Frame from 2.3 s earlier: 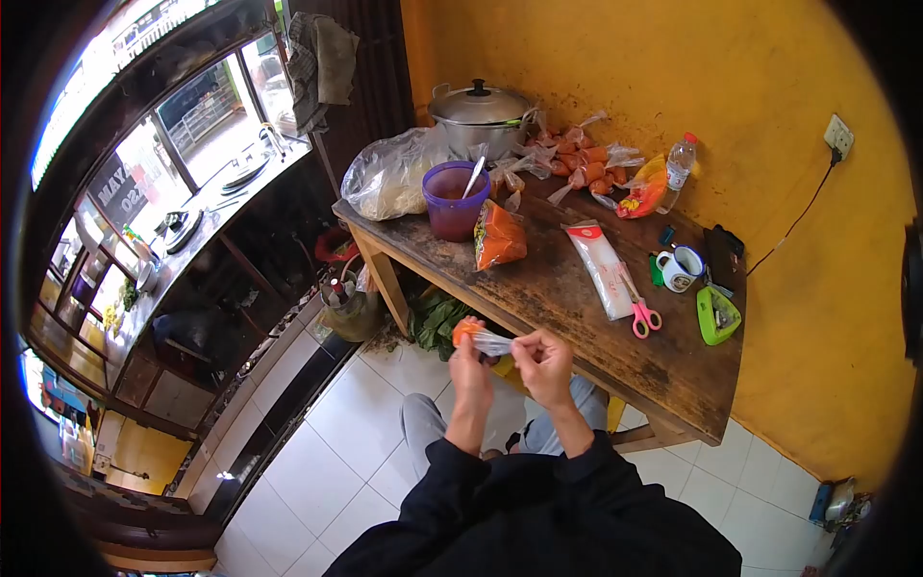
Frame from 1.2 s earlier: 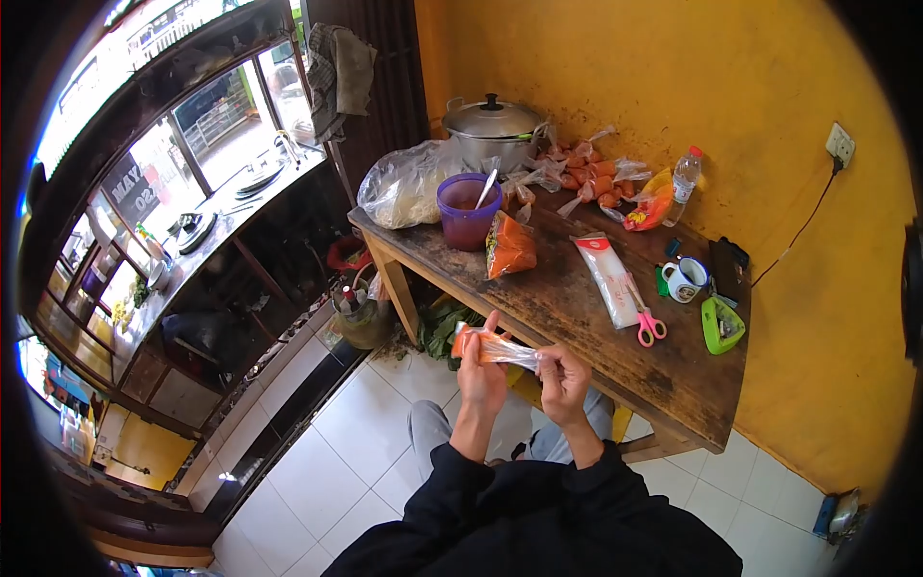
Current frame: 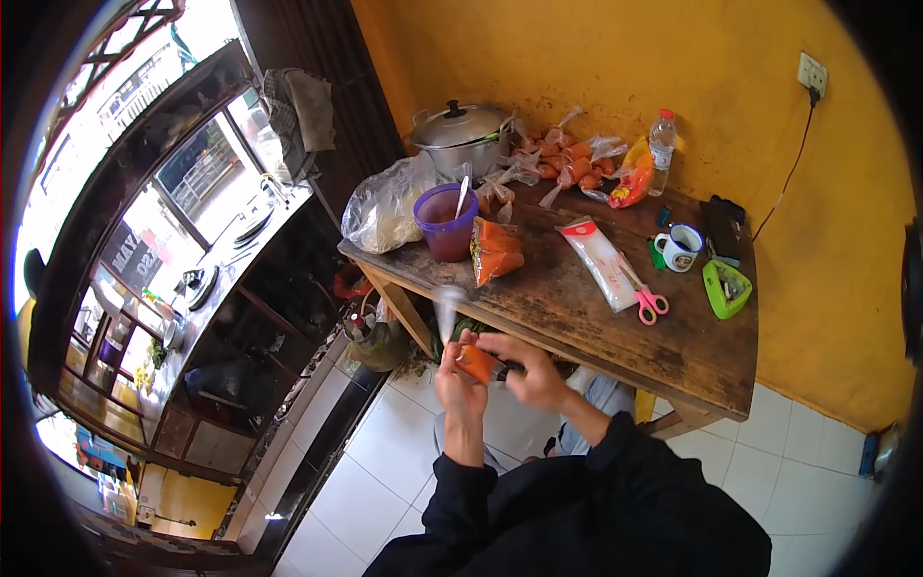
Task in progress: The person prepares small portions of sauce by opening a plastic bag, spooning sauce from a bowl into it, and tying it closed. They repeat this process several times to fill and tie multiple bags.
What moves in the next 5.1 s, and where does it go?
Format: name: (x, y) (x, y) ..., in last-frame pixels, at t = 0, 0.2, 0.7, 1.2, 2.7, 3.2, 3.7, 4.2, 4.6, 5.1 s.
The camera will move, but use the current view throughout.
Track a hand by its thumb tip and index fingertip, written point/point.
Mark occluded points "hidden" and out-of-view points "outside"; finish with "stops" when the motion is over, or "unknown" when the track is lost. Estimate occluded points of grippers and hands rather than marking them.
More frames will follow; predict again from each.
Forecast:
small plastic bag of orange sauce: (475, 361) (477, 354) (512, 377) (556, 412) (489, 394) (510, 407) (518, 380) (521, 379) (567, 142) (555, 144)
left hand: (451, 344)/(458, 345) (451, 344)/(461, 346) (507, 375)/(509, 376) (536, 410)/(538, 412) (479, 372)/(473, 376) (511, 387)/(505, 391) (521, 379)/(521, 377) (515, 372)/(525, 368) (501, 390)/(495, 363) (500, 390)/(508, 379)
right hand: (513, 374)/(482, 342) (488, 369)/(488, 343) (512, 374)/(515, 366) (543, 367)/(551, 370) (495, 353)/(508, 360) (507, 360)/(513, 379) (528, 323)/(538, 345) (513, 407)/(502, 370) (590, 169)/(600, 147) (603, 270)/(599, 265)

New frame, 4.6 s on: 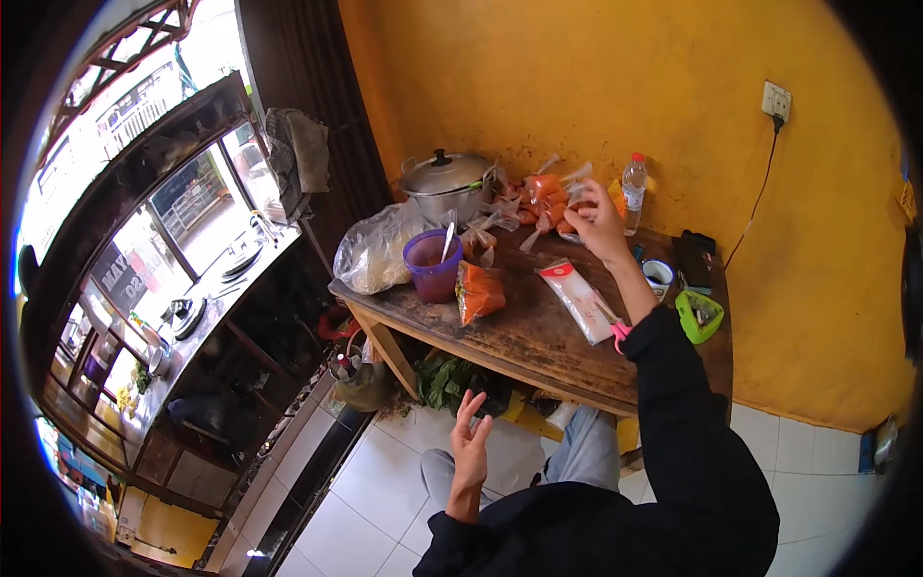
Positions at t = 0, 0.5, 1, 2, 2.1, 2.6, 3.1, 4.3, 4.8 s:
small clear plastic bag: hidden hidden (565, 266) (490, 407) (479, 413) (481, 415) (461, 327) (394, 261) (340, 281)
left hand: (489, 418)/(482, 394) (487, 420)/(494, 409) (482, 420)/(489, 412) (469, 416)/(475, 425) (450, 412)/(450, 432) (488, 409)/(474, 422) (454, 333)/(438, 320) (387, 271)/(388, 249) (330, 293)/(325, 283)
right hand: (566, 213)/(574, 193) (580, 307)/(577, 302) (571, 250)/(571, 253) (501, 373)/(499, 382) (504, 378)/(502, 379) (486, 419)/(484, 417) (474, 317)/(473, 320) (397, 248)/(392, 259) (458, 216)/(460, 214)

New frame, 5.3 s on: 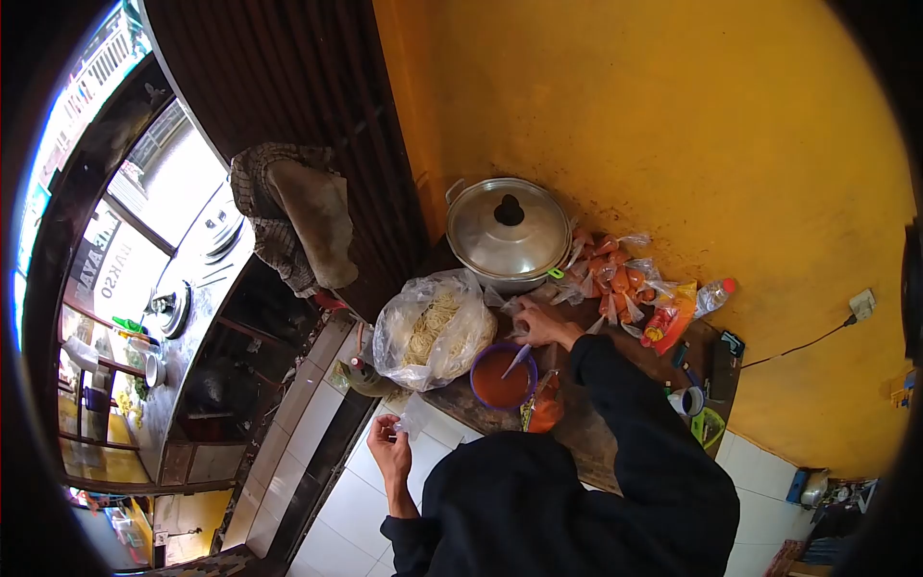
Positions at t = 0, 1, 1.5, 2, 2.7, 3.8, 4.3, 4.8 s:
small clear plastic bag: (412, 417) (438, 429) (445, 432) (433, 432) (467, 425) (465, 412) (464, 411) (455, 414)
metal spoon: (515, 361) (515, 361) (515, 361) (515, 361) (515, 361) (517, 360) (505, 380) (524, 369)
tied packet of brown sauce: (521, 320) (558, 347) stops
left hand: (401, 428)/(397, 420) (434, 433)/(422, 434) (434, 432)/(432, 431) (430, 426)/(415, 429) (483, 432)/(470, 400) (478, 417)/(460, 410) (478, 414)/(460, 407) (469, 417)/(453, 412)
right hand: (517, 342)/(520, 325) (448, 442)/(446, 429) (457, 417)/(459, 416) (452, 430)/(456, 430) (471, 414)/(486, 416) (539, 353)/(537, 348) (515, 376)/(514, 373) (534, 364)/(532, 360)

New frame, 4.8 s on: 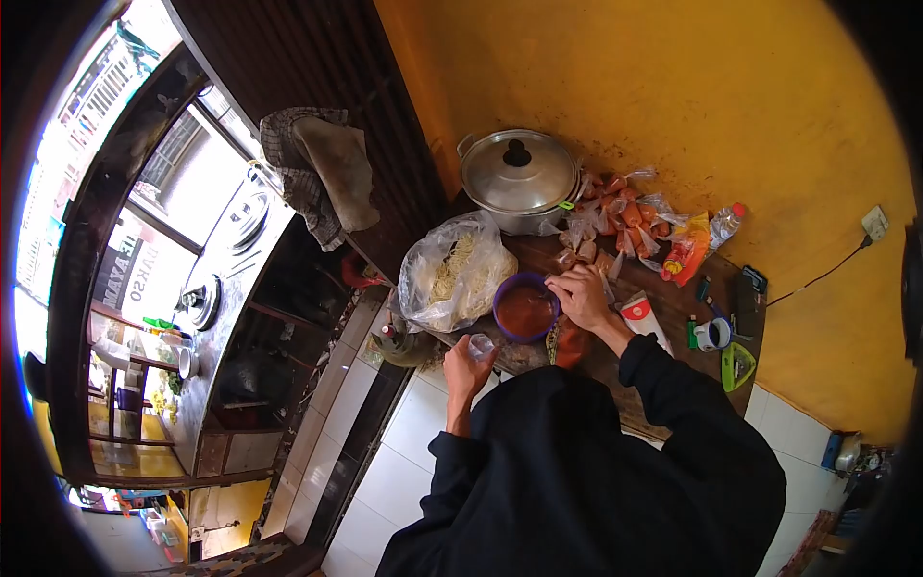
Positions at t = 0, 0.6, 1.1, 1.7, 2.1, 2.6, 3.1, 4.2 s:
small clear plastic bag: (480, 348) (486, 347) (494, 340) (505, 321) (502, 326) (496, 335) (502, 326) (498, 334)
left hand: (495, 349)/(478, 347) (501, 348)/(484, 346) (505, 345)/(489, 340) (510, 329)/(493, 323) (506, 332)/(491, 328) (496, 343)/(484, 338) (502, 335)/(489, 332) (500, 343)/(487, 336)
right hand: (552, 286)/(550, 284) (548, 294)/(548, 290) (576, 276)/(573, 277) (557, 276)/(553, 274) (560, 283)/(558, 281) (575, 276)/(572, 276) (560, 270)/(557, 270) (579, 268)/(576, 269)

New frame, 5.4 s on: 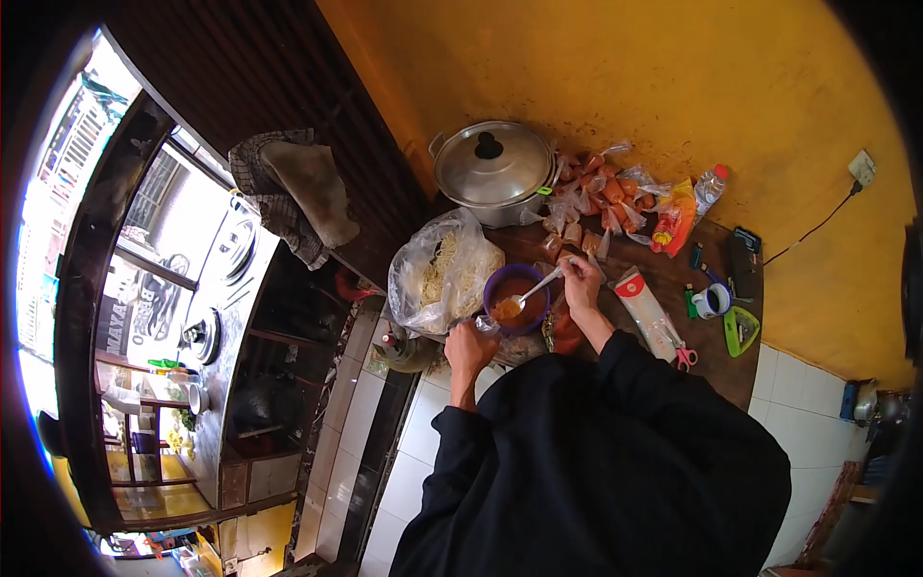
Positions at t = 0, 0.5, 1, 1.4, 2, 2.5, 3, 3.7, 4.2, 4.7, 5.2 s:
small clear plastic bag: (486, 326) (492, 318) (492, 319) (487, 324) (490, 321) (488, 318) (484, 326) (486, 323) (471, 318) (461, 318) (478, 319)
metal spoon: (535, 288) (528, 275) (528, 275) (535, 292) (526, 280) (520, 286) (534, 287) (490, 309) (515, 299) (529, 282) (529, 282)
left hand: (495, 333)/(477, 330) (498, 325)/(484, 321) (500, 324)/(483, 315) (495, 332)/(480, 324) (497, 329)/(482, 325) (497, 326)/(480, 320) (492, 333)/(474, 329) (493, 334)/(477, 327) (480, 319)/(469, 319) (475, 311)/(455, 292) (476, 337)/(453, 309)
right hand: (561, 259)/(558, 260) (550, 241)/(546, 243) (541, 250)/(539, 251) (556, 267)/(554, 269) (545, 250)/(543, 253) (533, 267)/(531, 265) (557, 258)/(555, 258) (500, 295)/(500, 295) (525, 282)/(523, 276) (470, 298)/(461, 308) (470, 292)/(473, 299)

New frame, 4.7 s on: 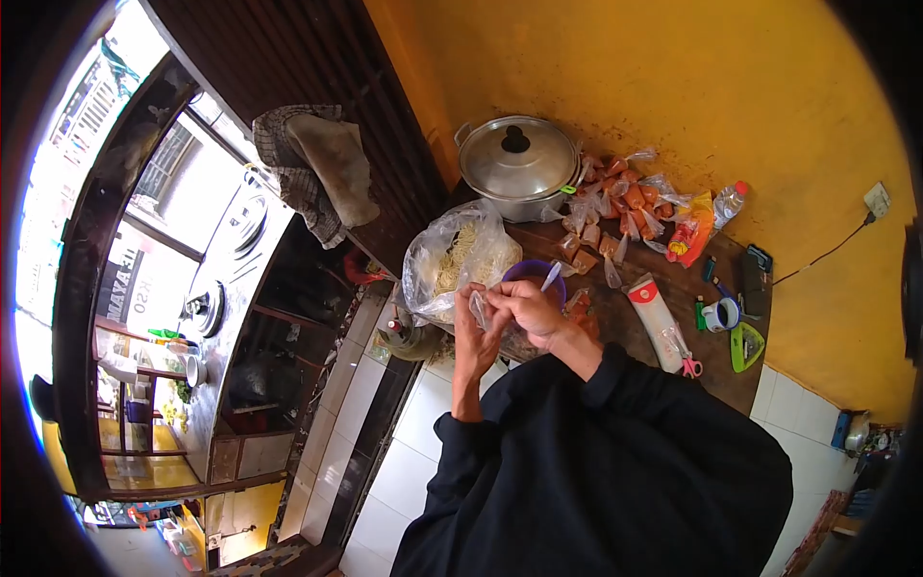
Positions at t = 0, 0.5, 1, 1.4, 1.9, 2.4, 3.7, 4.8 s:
small clear plastic bag: (480, 309) (497, 311) (491, 329) (490, 338) (455, 339) (482, 339) (477, 330) (502, 348)
left hand: (495, 303)/(476, 282) (492, 329)/(471, 299) (471, 325)/(483, 318) (476, 329)/(499, 322) (426, 329)/(437, 325) (466, 342)/(477, 339) (486, 341)/(478, 337) (492, 335)/(492, 335)
right hand: (491, 289)/(481, 298) (492, 283)/(494, 291) (473, 271)/(474, 285) (474, 251)/(474, 256) (473, 352)/(450, 348) (478, 337)/(467, 323) (481, 332)/(476, 320) (489, 309)/(498, 326)

